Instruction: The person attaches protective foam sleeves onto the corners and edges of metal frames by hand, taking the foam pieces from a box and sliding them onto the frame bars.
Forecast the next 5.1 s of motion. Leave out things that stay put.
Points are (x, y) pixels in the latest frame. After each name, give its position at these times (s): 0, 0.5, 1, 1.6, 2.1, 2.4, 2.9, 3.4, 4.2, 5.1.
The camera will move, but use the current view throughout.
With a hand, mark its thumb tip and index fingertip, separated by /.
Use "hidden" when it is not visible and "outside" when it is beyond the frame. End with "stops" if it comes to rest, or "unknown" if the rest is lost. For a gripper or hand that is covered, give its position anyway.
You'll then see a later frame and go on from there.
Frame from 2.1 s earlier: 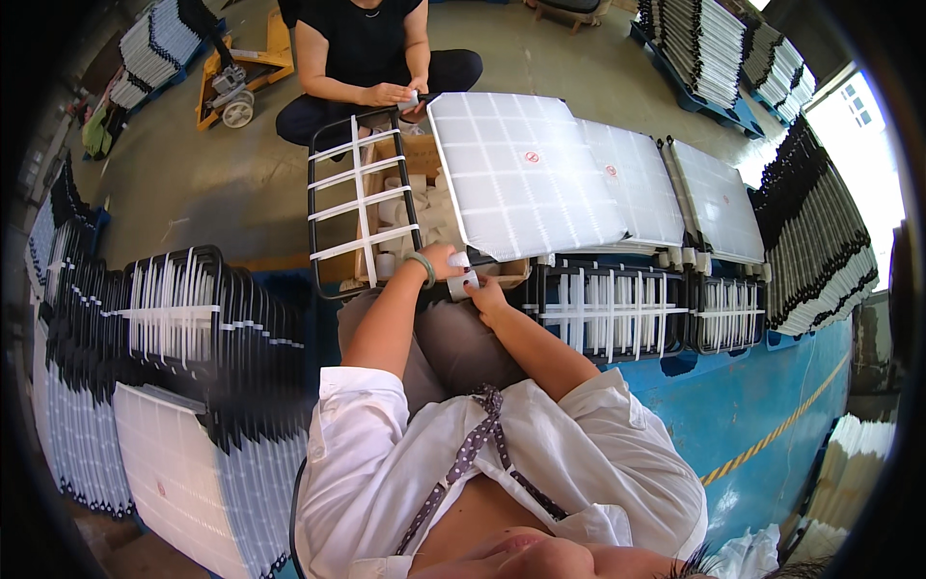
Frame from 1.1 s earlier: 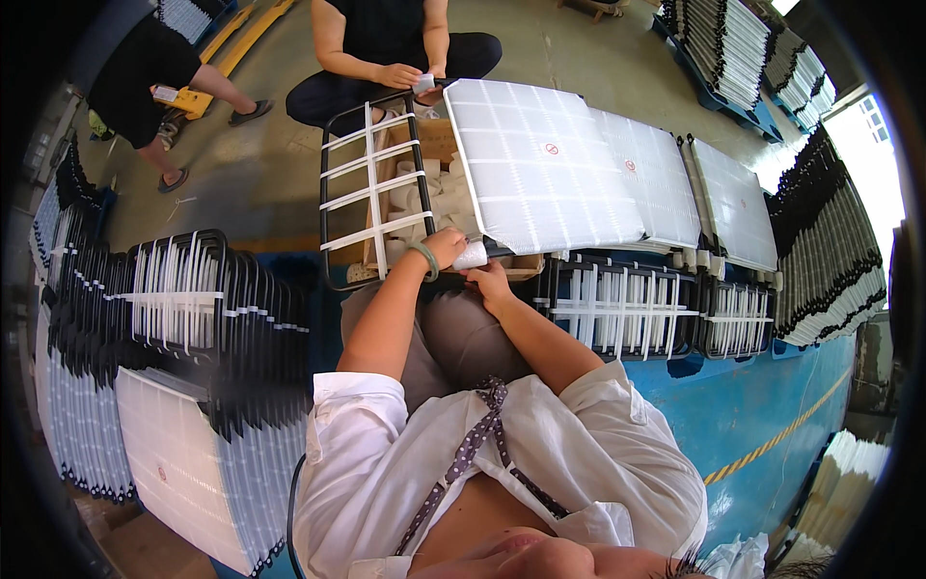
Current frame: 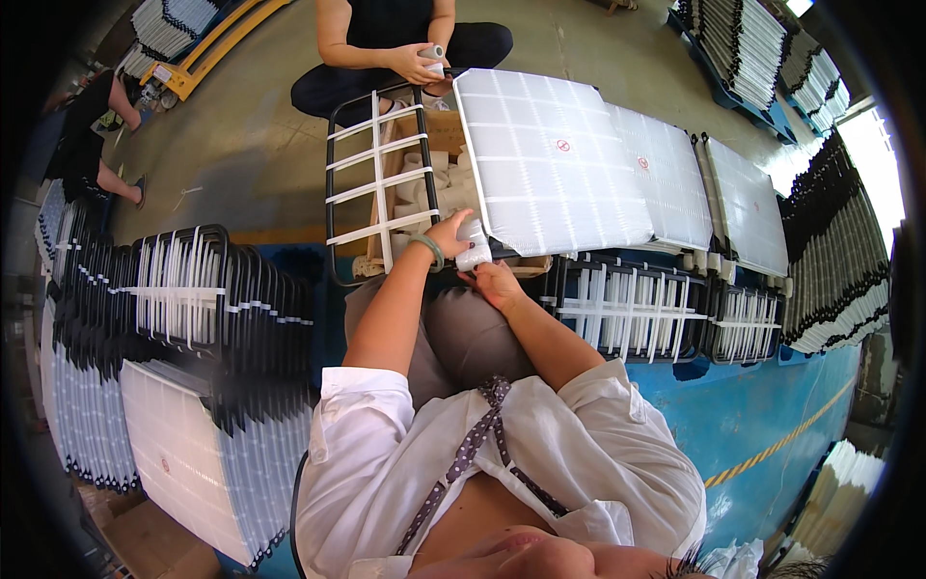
roll of white foam wrap: (470, 232) (470, 229) (473, 229) (477, 245) (467, 264) (471, 266) (477, 265) (479, 275) (483, 274) (494, 272)
left hand: (470, 245)/(469, 210) (469, 247)/(478, 213) (471, 247)/(479, 213) (473, 265)/(479, 232) (464, 279)/(473, 252) (473, 285)/(479, 250) (474, 289)/(481, 255) (477, 297)/(481, 264) (484, 257)/(471, 239) (493, 260)/(475, 244)
right hand: (476, 267)/(474, 255) (478, 266)/(478, 254) (481, 262)/(478, 250) (487, 257)/(474, 249) (487, 252)/(474, 249) (483, 254)/(478, 252) (505, 250)/(480, 252) (483, 270)/(484, 257) (480, 281)/(486, 260) (491, 271)/(496, 253)

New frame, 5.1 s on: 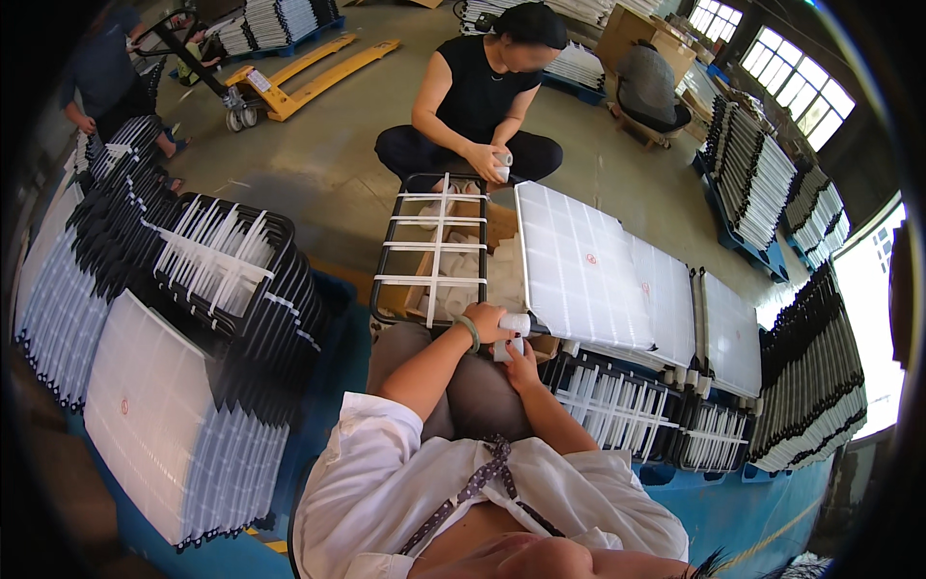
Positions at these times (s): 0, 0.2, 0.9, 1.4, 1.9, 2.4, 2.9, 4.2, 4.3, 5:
roll of white foam wrap: (508, 349) (512, 345) (512, 324) (505, 328) (501, 310) (503, 311) (503, 315) (502, 337) (501, 347) (506, 347)
left hand: (512, 337)/(499, 321) (515, 333)/(502, 318) (510, 337)/(499, 321) (504, 341)/(496, 324) (502, 324)/(491, 290) (500, 327)/(496, 298) (501, 330)/(506, 296) (500, 354)/(513, 328) (503, 341)/(512, 314) (513, 332)/(496, 324)

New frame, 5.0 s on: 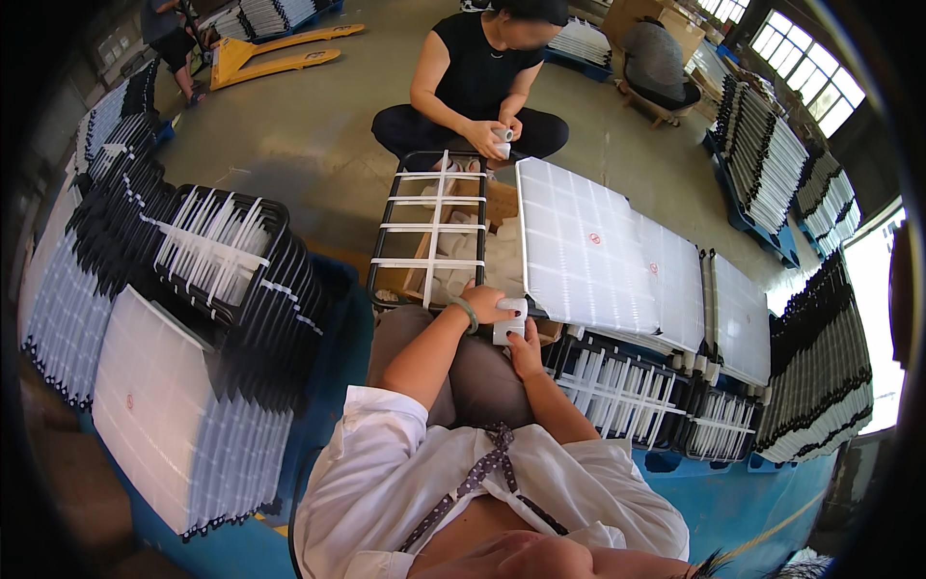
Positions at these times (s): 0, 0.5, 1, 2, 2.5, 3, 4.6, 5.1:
roll of white foam wrap: (508, 330) (511, 329) (514, 327) (516, 311) (514, 311) (510, 294) hidden (552, 398)
left hand: (514, 315)/(497, 307) (518, 315)/(500, 308) (517, 314)/(504, 302) (512, 318)/(504, 308) (511, 318)/(504, 308) (502, 302)/(494, 302) (515, 316)/(520, 296) (538, 414)/(561, 393)
right hand: (510, 335)/(516, 316) (510, 337)/(518, 313) (515, 328)/(523, 313) (507, 325)/(515, 317) (506, 322)/(514, 310) (503, 329)/(506, 307) (512, 326)/(510, 312) (515, 316)/(505, 308)

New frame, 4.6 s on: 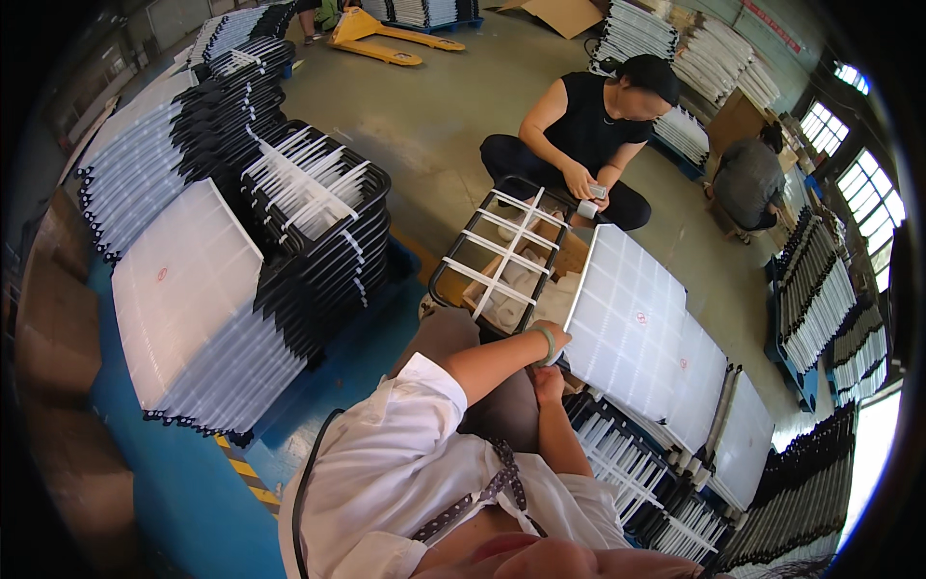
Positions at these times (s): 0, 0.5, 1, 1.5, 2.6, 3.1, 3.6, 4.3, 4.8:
roll of white foam wrap: hidden (558, 437) (521, 407) stops
left hand: (549, 355)/(560, 340) (539, 447)/(567, 436) (517, 417)/(541, 398) (526, 413)/(548, 399) (522, 412)/(546, 405) stops
right hand: (542, 366)/(545, 353) (548, 358)/(541, 348) (548, 362)/(540, 358) (552, 374)/(548, 377) stops

